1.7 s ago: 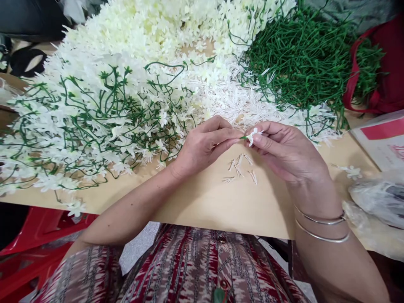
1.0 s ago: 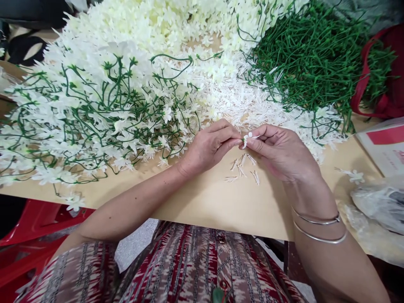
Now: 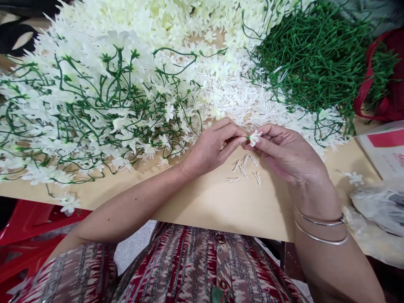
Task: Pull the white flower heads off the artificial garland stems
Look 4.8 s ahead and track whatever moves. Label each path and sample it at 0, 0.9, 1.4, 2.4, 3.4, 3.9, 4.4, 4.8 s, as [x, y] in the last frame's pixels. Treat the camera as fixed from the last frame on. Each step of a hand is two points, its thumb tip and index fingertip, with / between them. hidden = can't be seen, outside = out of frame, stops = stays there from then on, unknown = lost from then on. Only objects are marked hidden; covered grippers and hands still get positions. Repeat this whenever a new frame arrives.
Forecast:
green stem with white blossoms: [248, 139] [261, 133] hidden hidden hidden hidden hidden hidden
white flower head: [254, 138] [269, 132] hidden hidden hidden hidden hidden hidden
white flower head: hidden hidden hidden [243, 129] [244, 132] [237, 121] [233, 112] [240, 119]
white flower head: hidden hidden hidden [246, 129] [250, 131] [265, 124] [240, 141] [226, 148]
left hand: [248, 142]/[246, 143] [252, 138]/[261, 131] [174, 89]/[164, 35] [246, 132]/[244, 130] [256, 135]/[236, 138] [246, 122]/[236, 122] [241, 113]/[235, 110] [250, 123]/[238, 122]
right hand: [251, 141]/[255, 140] [268, 129]/[263, 130] [270, 123]/[273, 127] [260, 135]/[258, 135] [249, 134]/[247, 129] [264, 125]/[268, 126] [248, 139]/[243, 139] [256, 145]/[257, 144]

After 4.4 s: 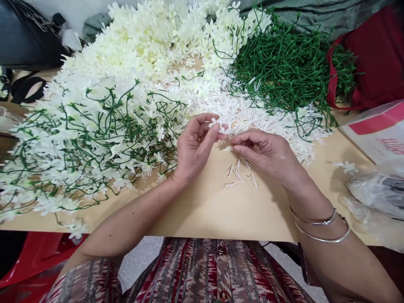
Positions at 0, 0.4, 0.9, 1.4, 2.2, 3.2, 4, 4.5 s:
white flower head: [217, 125] [224, 130] [225, 133] [236, 137] [231, 136] [244, 136] [265, 123] [270, 118]
white flower head: [228, 149] [216, 157] stops
white plastic stamen: hidden [245, 146] [259, 124] [247, 128] [236, 136] [247, 135] [270, 121] hidden
left hand: [223, 125]/[218, 123] [232, 132]/[224, 132] [234, 134]/[223, 132] [238, 138]/[232, 140] [236, 134]/[231, 140] [238, 142]/[240, 139] [226, 117]/[224, 107] [221, 109]/[228, 102]
right hand: [236, 146]/[232, 146] [247, 149]/[248, 149] [259, 128]/[258, 123] [246, 133]/[247, 127] [237, 136]/[237, 137] [239, 137]/[242, 130] [263, 122]/[267, 123] [268, 117]/[272, 119]

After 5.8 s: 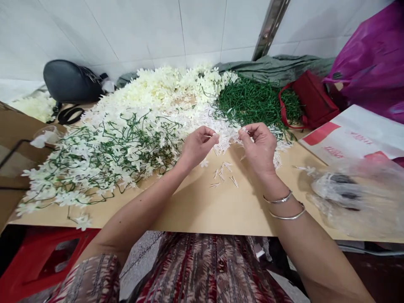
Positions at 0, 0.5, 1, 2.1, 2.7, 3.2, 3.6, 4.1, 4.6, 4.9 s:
white flower head: [242, 131] [245, 137] [241, 153] [236, 154] [243, 155] [228, 169] [230, 160] [229, 162] [229, 164] [227, 166]
thin green two-ended stem: hidden hidden hidden hidden [216, 169] [203, 162] [210, 163] [212, 167] [209, 170] [210, 172]
white plastic stamen: hidden [251, 138] [246, 153] [241, 154] [249, 154] [232, 167] [235, 159] [233, 160] [233, 162] [231, 164]
left hand: [219, 136]/[215, 138] [218, 143]/[218, 146] [214, 139]/[216, 138] [224, 126]/[226, 130] [219, 169]/[214, 174] [208, 157]/[208, 160] [215, 161]/[213, 164] [219, 165]/[220, 164] [218, 165]/[218, 168] [220, 166]/[219, 170]
right hand: [241, 131]/[244, 133] [238, 141]/[244, 141] [241, 154]/[242, 154] [239, 155]/[238, 157] [238, 157]/[243, 159] [221, 173]/[226, 174] [226, 162]/[231, 163] [224, 164]/[229, 163] [226, 165]/[229, 164] [225, 167]/[227, 167]

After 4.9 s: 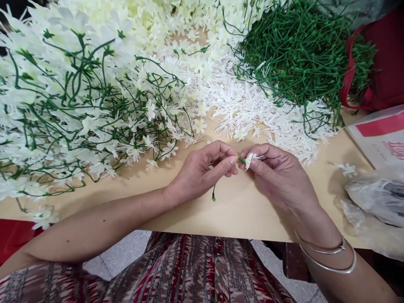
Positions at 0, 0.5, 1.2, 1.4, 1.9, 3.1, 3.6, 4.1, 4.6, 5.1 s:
white flower head: [249, 160] [245, 161] [243, 163] [243, 162] [240, 166] [242, 166] [249, 168] [240, 181] [240, 171] [240, 171]
white flower head: [211, 145] [211, 145] [211, 145] [211, 145] [211, 145] [211, 145] [211, 145] [211, 145] [211, 145] [220, 145]
thin green two-ended stem: [221, 166] [221, 171] [220, 172] [219, 172] [218, 172] [220, 170] [225, 176] [215, 183] [211, 177] [211, 177]
white plastic stamen: [257, 157] [252, 160] [251, 161] [251, 158] [247, 164] [247, 163] [254, 167] [249, 169] [244, 171] [244, 171]
white plastic stamen: hidden hidden hidden hidden hidden hidden hidden [242, 136] [256, 126] [249, 132]
left hand: [240, 160]/[236, 164] [238, 161]/[233, 164] [240, 164]/[235, 166] [239, 165]/[236, 166] [236, 166]/[235, 172] [236, 165]/[235, 169] [240, 170]/[238, 174] [234, 180]/[234, 179] [219, 149]/[225, 138] [224, 145]/[223, 144]
right hand: [247, 161]/[247, 160] [240, 162]/[243, 164] [239, 163]/[243, 164] [239, 162]/[245, 157] [238, 164]/[241, 166] [240, 164]/[244, 165] [251, 154]/[254, 149] [247, 135]/[241, 139] [264, 126]/[259, 130] [254, 134]/[247, 137]

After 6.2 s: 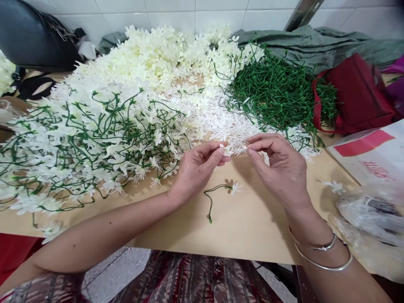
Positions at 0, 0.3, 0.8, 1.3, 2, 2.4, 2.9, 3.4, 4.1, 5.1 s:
white flower head: [235, 189] [235, 189] [235, 189] [235, 189] [235, 189] [228, 175] [228, 214] [214, 203] [210, 207] [212, 207]
white flower head: [225, 149] [233, 142] [241, 147] [247, 149] [254, 144] [251, 147] [249, 164] [240, 170] [236, 175] [234, 172]
thin green two-ended stem: [208, 194] [208, 194] [208, 194] [208, 194] [208, 194] [218, 183] [213, 191] [218, 180] [215, 181] [214, 179]
white plastic stamen: [239, 189] [239, 189] [239, 189] [239, 189] [239, 189] [231, 175] [230, 216] hidden hidden hidden
white plastic stamen: [245, 148] [246, 144] [245, 146] [253, 146] [259, 146] [255, 146] [253, 160] [242, 168] [238, 173] [237, 174]
left hand: [227, 149]/[230, 149] [240, 144]/[234, 139] [245, 149]/[244, 146] [241, 152]/[250, 146] [215, 203]/[224, 213] [229, 221]/[226, 222] [233, 175]/[233, 179] [231, 178]/[232, 178] [230, 176]/[229, 182] [227, 174]/[227, 181]
right hand: [249, 151]/[247, 151] [248, 148]/[250, 144] [241, 150]/[250, 153] [243, 150]/[253, 140] [250, 145]/[258, 150] [247, 148]/[253, 144] [241, 164]/[248, 163] [232, 171]/[240, 173] [227, 176]/[238, 178] [231, 169]/[230, 166]

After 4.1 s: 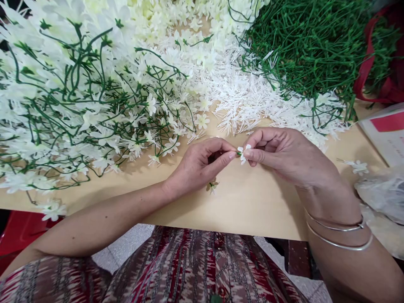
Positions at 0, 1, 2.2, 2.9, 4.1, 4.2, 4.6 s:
flat white petal piece: [214, 142] [214, 142] [214, 142] [214, 142] [243, 154] hidden hidden
left hand: [238, 154]/[235, 160] [235, 151]/[233, 159] [240, 156]/[238, 164] [207, 134]/[213, 125] [245, 153]/[245, 154] [249, 142]/[250, 144] [265, 186]/[262, 187]
right hand: [235, 154]/[247, 156] [243, 144]/[239, 142] [238, 153]/[242, 152] [245, 139]/[245, 137] [269, 117]/[272, 101] [269, 116]/[267, 108] [291, 102]/[285, 105]

